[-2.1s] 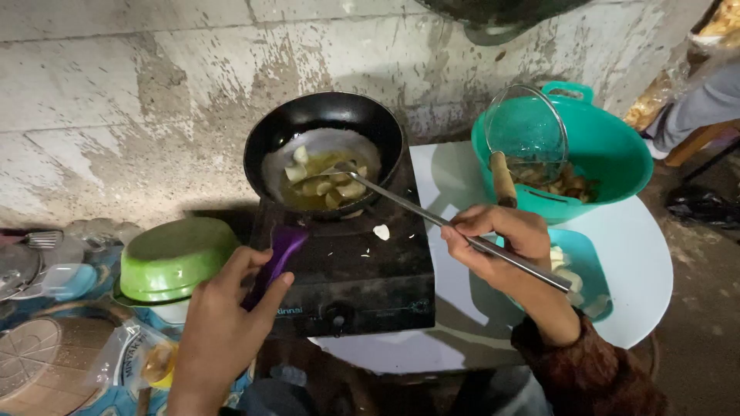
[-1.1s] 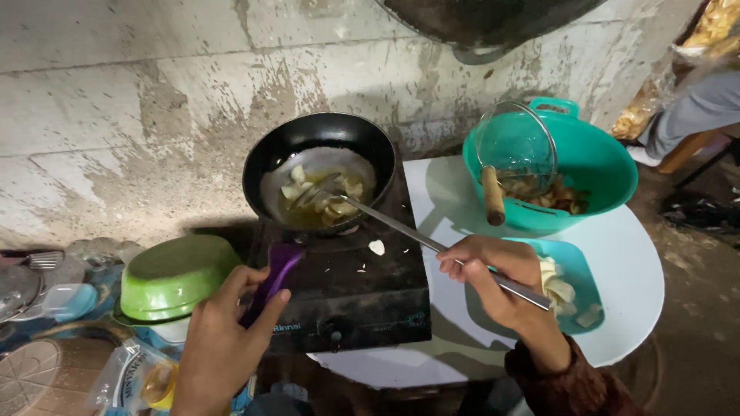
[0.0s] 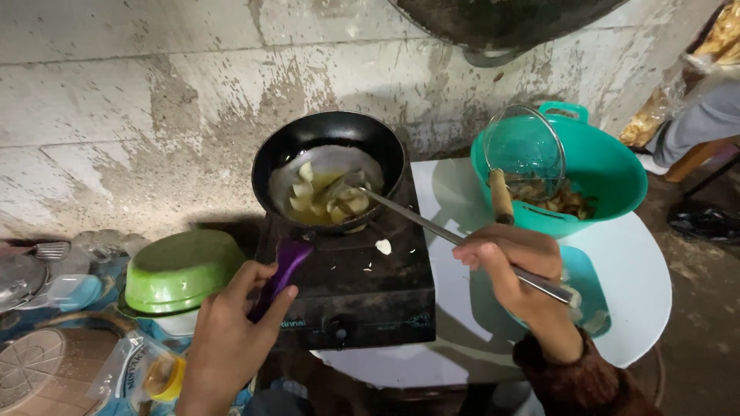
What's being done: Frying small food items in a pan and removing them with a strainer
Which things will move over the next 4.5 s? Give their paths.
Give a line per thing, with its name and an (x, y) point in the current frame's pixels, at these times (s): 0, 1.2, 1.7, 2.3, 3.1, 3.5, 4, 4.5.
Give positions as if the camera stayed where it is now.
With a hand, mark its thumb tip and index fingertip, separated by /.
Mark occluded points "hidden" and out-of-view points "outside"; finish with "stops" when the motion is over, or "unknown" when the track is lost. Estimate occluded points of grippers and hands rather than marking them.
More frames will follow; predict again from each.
long metal slotted spatula: (437, 229) (429, 203) (432, 189) (425, 204) (427, 206) (433, 186) (426, 205) (423, 209)
right hand: (484, 240)/(460, 258) (469, 214)/(487, 234) (465, 218)/(460, 240) (486, 205)/(460, 239) (478, 215)/(456, 244) (472, 211)/(462, 236) (475, 206)/(456, 248) (508, 207)/(469, 240)

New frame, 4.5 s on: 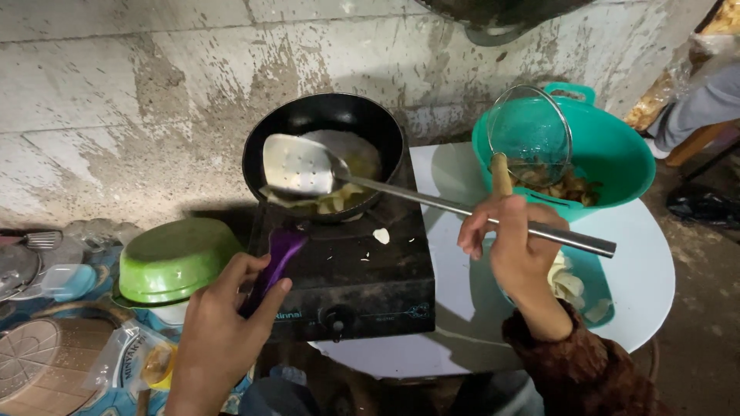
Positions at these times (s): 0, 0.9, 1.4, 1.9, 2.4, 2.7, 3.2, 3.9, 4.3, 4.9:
long metal slotted spatula: (423, 198) (429, 189) (422, 196) (442, 195) (415, 198) (435, 194) (418, 197) (441, 190) (443, 180) (423, 193)
batch of pale oily food slices: (324, 200) (332, 189) (335, 194) (326, 191) (336, 193) (333, 193) (332, 194) (335, 177) (337, 172) (326, 193)
right hand: (515, 195)/(471, 230) (501, 188)/(468, 226) (495, 193)/(462, 232) (521, 207)/(484, 236) (489, 201)/(458, 227) (514, 206)/(476, 235) (495, 202)/(459, 232) (511, 212)/(478, 237) (508, 200)/(479, 233) (489, 198)/(456, 233)

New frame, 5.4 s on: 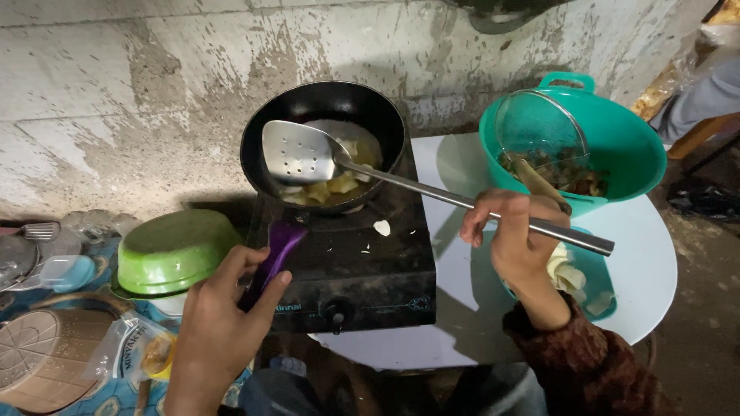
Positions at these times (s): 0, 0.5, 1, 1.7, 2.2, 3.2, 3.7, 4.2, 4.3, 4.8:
long metal slotted spatula: (423, 188) (430, 187) (436, 186) (436, 174) (436, 175) (428, 189) (419, 199) (421, 191) stops
batch of pale oily food slices: (326, 187) (327, 184) (332, 182) (335, 159) (332, 160) (322, 180) (320, 193) (322, 185) stops
left hand: (285, 277)/(268, 265) (286, 279)/(269, 266) (286, 279)/(269, 267) (286, 279)/(269, 266) (285, 278)/(268, 266) (284, 278)/(268, 267) (285, 278)/(269, 263) (289, 290)/(276, 270) (285, 286)/(277, 272) (268, 262)/(275, 293)
right hand: (518, 199)/(474, 220) (496, 192)/(466, 228) (515, 197)/(475, 230) (490, 206)/(473, 227) (483, 200)/(462, 219) (479, 203)/(455, 230) (500, 207)/(460, 243) (488, 202)/(460, 236) (487, 202)/(458, 236) (492, 199)/(461, 235)

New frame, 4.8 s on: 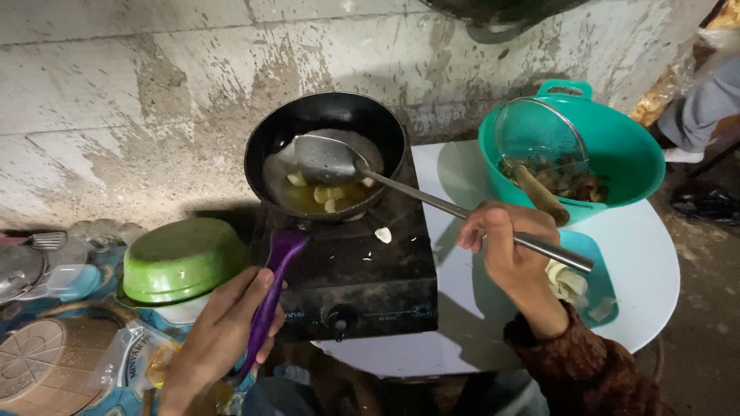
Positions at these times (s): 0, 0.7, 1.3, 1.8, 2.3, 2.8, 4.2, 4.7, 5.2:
long metal slotted spatula: (425, 198) (435, 174) (418, 199) (421, 193) (430, 187) (437, 184) (438, 190) (423, 205) (429, 198)
batch of pale oily food slices: (327, 192) (337, 173) (332, 183) (330, 180) (332, 178) (337, 178) (334, 184) (338, 198) (332, 189)
left hand: (271, 270)/(279, 300) (272, 270)/(281, 300) (272, 270)/(276, 304) (272, 268)/(269, 309) (273, 283)/(275, 289) (251, 266)/(244, 266) (224, 256)/(223, 288) (223, 257)/(225, 291) (241, 264)/(237, 300)
right hand: (491, 206)/(461, 241) (490, 201)/(466, 227) (490, 217)/(461, 244) (471, 213)/(454, 240) (488, 206)/(466, 233) (497, 204)/(472, 233) (492, 210)/(469, 234) (491, 215)/(467, 246) (485, 211)/(465, 243)

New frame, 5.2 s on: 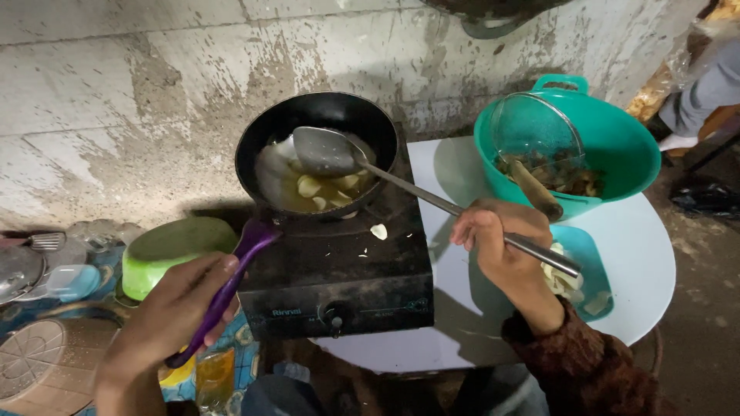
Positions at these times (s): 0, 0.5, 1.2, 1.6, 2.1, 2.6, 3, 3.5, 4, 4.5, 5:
long metal slotted spatula: (421, 193) (429, 178) (425, 191) (419, 195) (432, 181) (421, 200) (421, 193) (422, 188) (418, 210) (431, 174) (420, 170)
batch of pale oily food slices: (326, 186) (330, 170) (320, 187) (324, 184) (323, 173) (321, 191) (319, 183) (317, 180) (326, 192) (326, 171) (323, 174)
left hand: (236, 261)/(232, 297) (236, 260)/(233, 302) (238, 264)/(229, 300) (237, 267)/(229, 299) (235, 271)/(245, 271) (236, 271)/(244, 271) (237, 271)/(243, 268) (238, 270)/(246, 262) (239, 272)/(245, 268) stops
right hand: (476, 206)/(457, 238) (477, 207)/(461, 228) (497, 210)/(463, 237) (477, 214)/(458, 239) (476, 206)/(460, 227) (495, 216)/(462, 242) (467, 223)/(459, 242) (474, 209)/(455, 233) (487, 219)/(459, 252) (481, 205)/(463, 225) (455, 187)/(437, 208)

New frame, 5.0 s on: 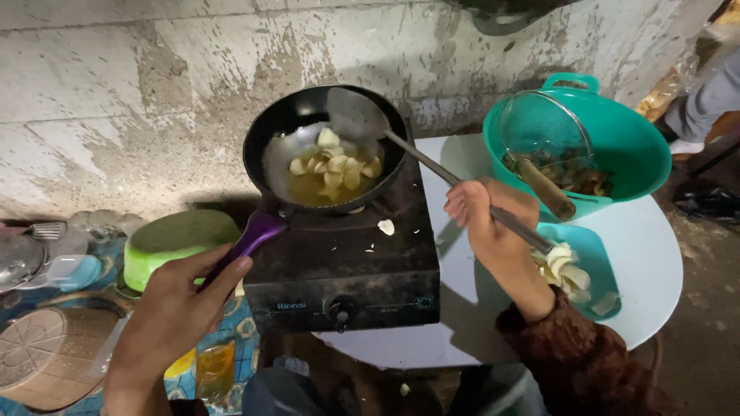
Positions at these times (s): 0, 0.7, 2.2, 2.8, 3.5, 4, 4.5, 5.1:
long metal slotted spatula: (432, 164) (430, 192) (437, 190) (447, 174) (445, 186) (440, 190) (438, 185) (429, 182)
batch of pale oily food slices: (334, 165) (336, 183) (333, 187) (337, 167) (330, 171) (326, 175) stops
left hand: (247, 262)/(253, 260) (247, 261)/(253, 261) (249, 264)/(255, 260) (248, 262)/(255, 258) (249, 261)/(251, 252) (252, 263)/(253, 281) (247, 257)/(241, 295) (246, 258)/(247, 287)
right hand: (469, 182)/(448, 203) (491, 199)/(467, 235) (522, 202)/(482, 234) (497, 204)/(480, 231) (490, 211)/(473, 238) (491, 216)/(472, 235) (490, 208)/(469, 228) (474, 195)/(453, 224)

